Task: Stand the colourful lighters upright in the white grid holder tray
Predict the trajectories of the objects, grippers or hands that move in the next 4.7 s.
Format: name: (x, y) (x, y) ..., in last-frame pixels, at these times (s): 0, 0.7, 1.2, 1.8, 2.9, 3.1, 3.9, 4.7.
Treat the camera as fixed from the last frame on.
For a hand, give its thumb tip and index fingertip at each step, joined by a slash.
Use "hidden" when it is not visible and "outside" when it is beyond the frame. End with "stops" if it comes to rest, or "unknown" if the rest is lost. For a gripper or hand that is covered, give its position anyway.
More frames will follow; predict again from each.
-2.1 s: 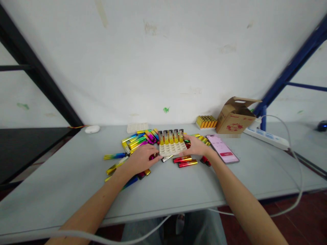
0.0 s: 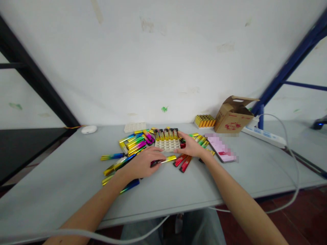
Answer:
red and gold lighter: (180, 161) (180, 161) (180, 161) (180, 161) (180, 161) (180, 161) (180, 160) (182, 137)
left hand: (160, 163)/(167, 162) (157, 154)/(162, 152) (157, 154)/(162, 152) (158, 154)/(162, 154) (160, 157)/(163, 150) (158, 154)/(161, 149) (155, 149)/(156, 148) (155, 148)/(156, 148)
right hand: (174, 152)/(175, 132) (177, 153)/(176, 135) (181, 152)/(181, 146) (182, 150)/(181, 145) (179, 151)/(179, 135) (180, 151)/(179, 136) (180, 164)/(180, 159) (181, 135)/(177, 138)

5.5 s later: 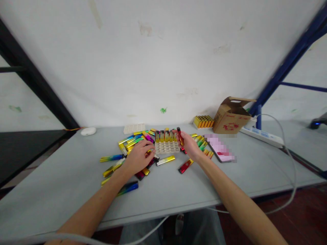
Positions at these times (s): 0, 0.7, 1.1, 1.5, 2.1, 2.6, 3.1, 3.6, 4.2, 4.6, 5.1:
red and gold lighter: (180, 137) (179, 137) (181, 136) (179, 138) (183, 135) (176, 139) (158, 143) (143, 139) (139, 144) (140, 144) (141, 145)
left hand: (154, 151)/(156, 150) (154, 151)/(156, 150) (154, 151)/(156, 150) (154, 151)/(156, 150) (154, 151)/(156, 151) (154, 149)/(156, 147) (159, 152)/(160, 145) (151, 142)/(150, 140) (138, 133)/(139, 150) (141, 135)/(142, 149) (142, 137)/(143, 150)
right hand: (179, 132)/(174, 133) (173, 139)/(174, 137) (177, 136)/(172, 133) (177, 134)/(173, 136) (178, 136)/(177, 137) (175, 137)/(171, 136) (157, 148)/(157, 142) (176, 135)/(174, 138) (178, 136)/(175, 139) stops

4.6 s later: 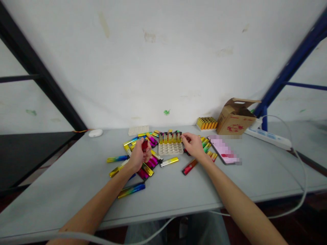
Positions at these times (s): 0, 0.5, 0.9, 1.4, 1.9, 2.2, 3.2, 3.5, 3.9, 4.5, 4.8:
red and gold lighter: (145, 146) (146, 146) (145, 147) (149, 145) (158, 145) (163, 149) (180, 138) stops
red and gold lighter: hidden hidden hidden hidden hidden hidden (189, 151) (189, 151) (189, 148) (189, 142) (190, 137)
left hand: (146, 137)/(147, 150) (147, 138)/(147, 151) (147, 138)/(147, 152) (149, 139)/(152, 143) (161, 146)/(158, 139) (165, 151)/(161, 136) (159, 151)/(161, 150) stops
right hand: (182, 137)/(180, 139) (182, 137)/(179, 139) (182, 138)/(179, 139) (183, 137)/(180, 138) (169, 145)/(167, 137) (165, 146)/(166, 140) (183, 137)/(181, 135) (185, 135)/(183, 134) (190, 152)/(185, 150) (186, 146)/(186, 143) (189, 129)/(184, 131)

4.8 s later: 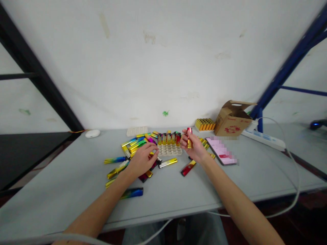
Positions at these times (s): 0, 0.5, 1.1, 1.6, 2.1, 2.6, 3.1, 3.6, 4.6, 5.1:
red and gold lighter: (190, 138) (184, 142) (184, 142) (175, 145) (161, 152) (147, 143) (144, 147) (145, 147) (144, 149) (149, 147)
left hand: (158, 152)/(159, 152) (158, 153)/(160, 153) (159, 153)/(160, 154) (160, 154)/(161, 153) (165, 156)/(165, 153) (152, 144)/(153, 140) (140, 134)/(145, 150) (145, 138)/(147, 152) (145, 141)/(146, 153) (147, 142)/(152, 145)
right hand: (188, 130)/(183, 133) (185, 133)/(175, 140) (186, 132)/(186, 147) (173, 142)/(172, 143) (164, 152)/(163, 146) (172, 142)/(170, 142) (171, 143)/(167, 146) (171, 143)/(167, 147) (171, 143)/(167, 148) (173, 141)/(168, 147)

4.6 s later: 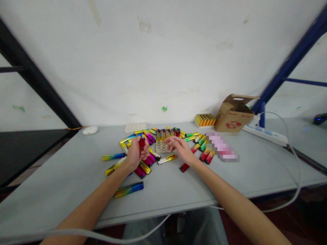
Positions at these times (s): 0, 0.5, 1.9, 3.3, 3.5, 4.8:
red and gold lighter: (142, 145) (146, 144) (162, 145) (175, 135) stops
left hand: (143, 137)/(144, 149) (145, 138)/(150, 141) (163, 150)/(164, 153) (155, 142)/(159, 147) (155, 142)/(158, 148) (155, 146)/(157, 147)
right hand: (169, 139)/(165, 144) (171, 137)/(166, 143) (163, 144)/(165, 139) (175, 136)/(173, 132) (176, 135)/(175, 128) (188, 168)/(183, 164)

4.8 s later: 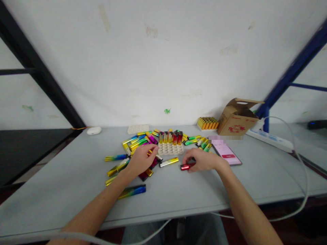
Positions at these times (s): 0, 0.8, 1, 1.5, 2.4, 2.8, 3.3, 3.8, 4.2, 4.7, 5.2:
red and gold lighter: (188, 166) (188, 140) (190, 141) (192, 141) (187, 145) (187, 146) (183, 145) (178, 151) (176, 145) (171, 138) (169, 139)
left hand: (158, 148)/(159, 150) (158, 148)/(159, 151) (160, 149)/(160, 153) (160, 150)/(160, 154) (160, 151)/(160, 154) (160, 151)/(160, 155) (160, 150)/(159, 156) (160, 150)/(158, 158) (161, 151)/(158, 159) stops
right hand: (190, 172)/(185, 168) (186, 136)/(181, 140) (191, 132)/(189, 146) (193, 131)/(193, 146) (185, 139)/(186, 149) (184, 138)/(186, 150) (185, 139)/(177, 144) (176, 146)/(171, 148) (176, 146)/(175, 136) (172, 140)/(169, 135) (173, 140)/(171, 135)

